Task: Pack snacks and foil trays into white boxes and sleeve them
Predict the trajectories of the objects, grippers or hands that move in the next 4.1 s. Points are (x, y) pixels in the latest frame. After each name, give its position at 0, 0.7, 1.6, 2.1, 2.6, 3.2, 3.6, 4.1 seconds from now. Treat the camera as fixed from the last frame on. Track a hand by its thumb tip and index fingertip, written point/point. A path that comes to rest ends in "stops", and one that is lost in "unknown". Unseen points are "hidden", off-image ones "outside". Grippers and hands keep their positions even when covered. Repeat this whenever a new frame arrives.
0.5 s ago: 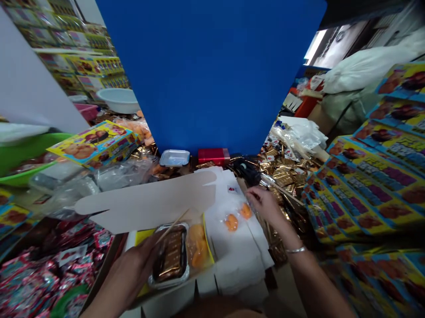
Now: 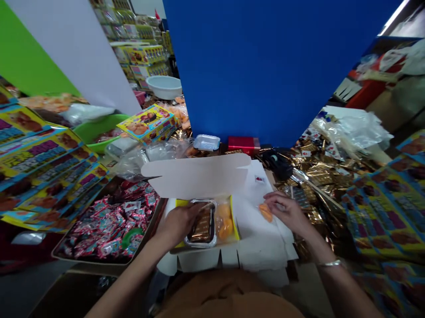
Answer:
yellow printed snack box: (203, 203) (203, 203) (203, 203) (203, 203) (203, 203) (206, 213) (205, 226) (208, 221)
foil tray with brown snack packs: (202, 223) (196, 220) (196, 220) (196, 220) (196, 220) (196, 220) (192, 224) (186, 231)
clear packet of orange snacks: (225, 221) (225, 221) (225, 221) hidden hidden hidden hidden (221, 229)
clear packet with two orange snacks: (265, 211) (243, 214) (224, 213) (222, 209) (227, 213) (227, 213) (223, 217) (217, 222)
wrapped wooden chopsticks: (199, 207) (184, 223) (204, 204) (212, 210) hidden hidden hidden (198, 224)
left hand: (196, 211)/(206, 202) (224, 227)/(227, 223) (194, 215)/(202, 211) (202, 230)/(215, 213) unknown
right hand: (270, 204)/(266, 204) (244, 204)/(243, 206) (236, 211)/(229, 219) (222, 235)/(216, 217) (224, 219)/(221, 209) (236, 206)/(231, 193) (232, 228)/(232, 204) (233, 213)/(231, 201)

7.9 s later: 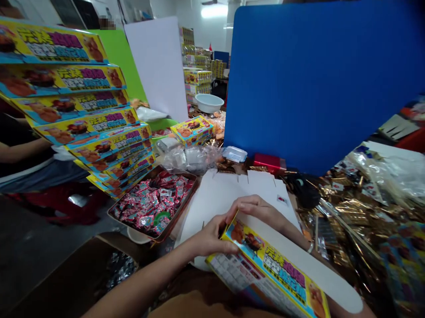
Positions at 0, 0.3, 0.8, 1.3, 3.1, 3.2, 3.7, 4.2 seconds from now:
yellow printed snack box: (272, 269) (268, 266) (240, 249) (231, 218) (238, 213) (237, 213) (237, 209) (238, 207)
left hand: (241, 254)/(249, 229) (237, 246)/(239, 216) (224, 219)/(224, 207) (216, 212)/(214, 206) (239, 215)/(252, 202) (239, 215)/(252, 202) (237, 220)/(246, 212) (253, 218)/(244, 208)
right hand: (239, 217)/(231, 217) (226, 237)/(222, 232) (297, 222)/(289, 231) (265, 228)/(261, 225) (321, 191)/(323, 198) (323, 191)/(324, 197) (250, 214)/(255, 221) (259, 218)/(261, 217)

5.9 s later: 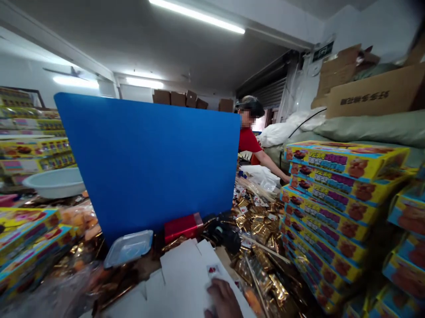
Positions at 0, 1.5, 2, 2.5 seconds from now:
pink bottle: hidden (251, 188) (231, 255) hidden

